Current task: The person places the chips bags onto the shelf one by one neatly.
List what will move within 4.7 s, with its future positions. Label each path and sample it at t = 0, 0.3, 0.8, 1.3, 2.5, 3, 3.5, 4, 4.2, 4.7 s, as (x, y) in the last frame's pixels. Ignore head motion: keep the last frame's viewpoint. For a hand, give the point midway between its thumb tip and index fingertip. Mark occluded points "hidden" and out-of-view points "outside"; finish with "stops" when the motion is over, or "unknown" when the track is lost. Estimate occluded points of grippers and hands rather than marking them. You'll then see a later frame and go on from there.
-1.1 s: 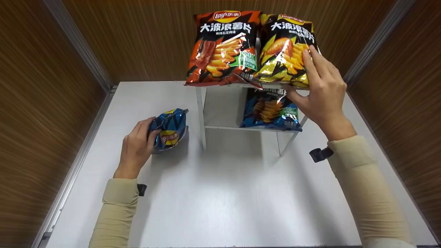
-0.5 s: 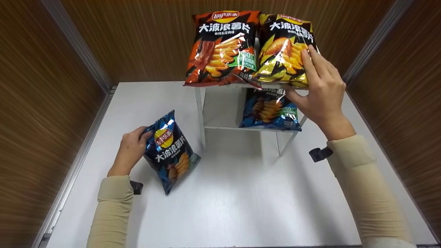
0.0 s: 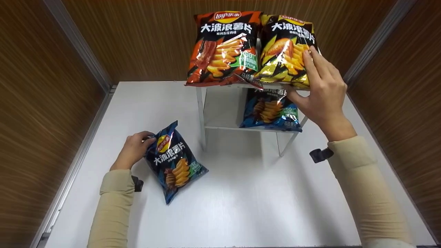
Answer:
blue chips bag: (173, 162) (174, 161) (173, 161) (173, 161) (171, 159) (171, 159) (167, 157) (165, 154) (166, 156) (176, 162)
left hand: (158, 135) (158, 130) (183, 147) (192, 160) (188, 160) (184, 159) (174, 157) (165, 156) (164, 158) (174, 164)

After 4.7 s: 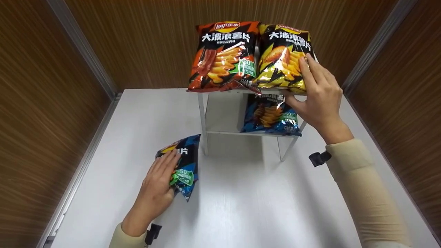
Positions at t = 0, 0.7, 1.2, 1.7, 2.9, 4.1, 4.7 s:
blue chips bag: (178, 166) (209, 157) (221, 145) (227, 140) (229, 117) (228, 111) hidden
left hand: (176, 167) (205, 155) (218, 142) (224, 137) (235, 112) (240, 107) unknown

